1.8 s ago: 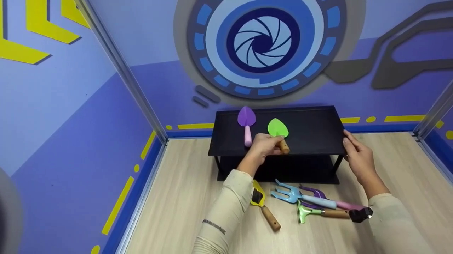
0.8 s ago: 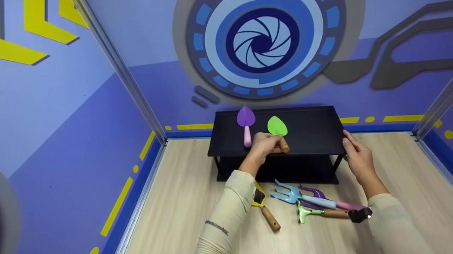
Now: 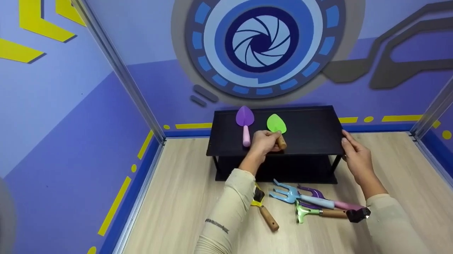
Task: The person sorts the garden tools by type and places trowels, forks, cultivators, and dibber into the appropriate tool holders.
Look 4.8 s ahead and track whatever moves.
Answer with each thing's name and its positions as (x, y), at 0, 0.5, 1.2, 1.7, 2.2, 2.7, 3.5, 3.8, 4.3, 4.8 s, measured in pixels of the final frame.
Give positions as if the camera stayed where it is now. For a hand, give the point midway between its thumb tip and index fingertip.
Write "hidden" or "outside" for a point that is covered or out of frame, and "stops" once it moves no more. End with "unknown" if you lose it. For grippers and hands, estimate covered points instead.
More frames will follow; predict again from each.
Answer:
left hand: (283, 137) (284, 137) (283, 137) (280, 136) (278, 134) (278, 134) (280, 159) (277, 172) (260, 180) (255, 194)

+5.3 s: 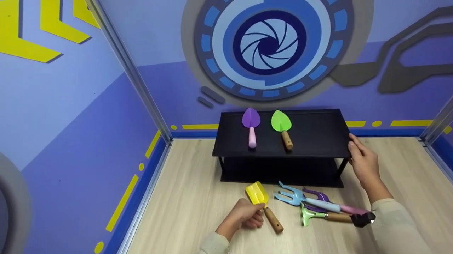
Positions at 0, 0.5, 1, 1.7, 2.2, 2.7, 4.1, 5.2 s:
yellow shovel with wooden handle: (265, 206) (265, 206) (264, 206) (266, 201) (264, 201) (268, 199) (271, 193) (274, 188)
left hand: (265, 212) (272, 217) (272, 216) (272, 210) (271, 208) (273, 205) (276, 200) (280, 196)

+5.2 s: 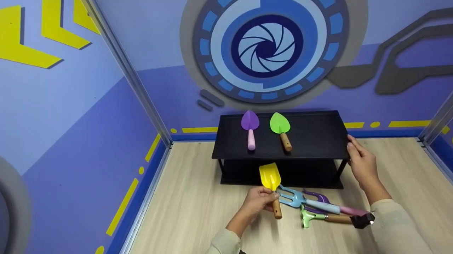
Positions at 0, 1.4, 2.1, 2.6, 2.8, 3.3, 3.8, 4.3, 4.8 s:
yellow shovel with wooden handle: (273, 190) (291, 189) (299, 191) (309, 192) (311, 191) (310, 190) (310, 188) (311, 185) (311, 180)
left hand: (280, 198) (296, 197) (305, 199) (313, 200) (314, 200) (314, 199) (314, 197) (315, 193) (315, 187)

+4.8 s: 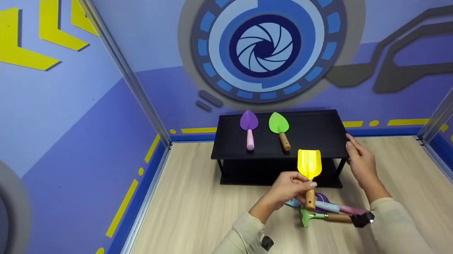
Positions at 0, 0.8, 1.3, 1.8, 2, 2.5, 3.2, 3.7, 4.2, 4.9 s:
yellow shovel with wooden handle: (310, 179) (313, 173) (311, 167) (311, 162) (312, 160) (312, 156) (316, 149) (321, 146) (319, 143) (317, 137)
left hand: (314, 187) (318, 180) (317, 174) (318, 170) (319, 168) (320, 164) (324, 156) (330, 151) (327, 147) (326, 144)

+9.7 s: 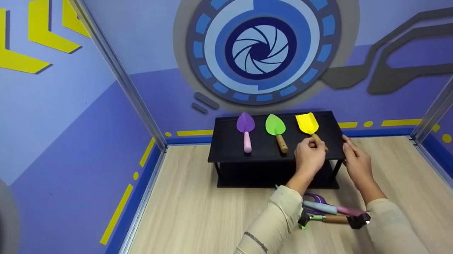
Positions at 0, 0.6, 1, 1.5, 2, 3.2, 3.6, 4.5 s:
left hand: (322, 142) (325, 150) (325, 166) (293, 185) (267, 187) (255, 188) (249, 183) (237, 182)
right hand: (346, 141) (347, 141) (346, 141) (347, 141) (347, 141) (347, 141) (346, 141) (364, 161)

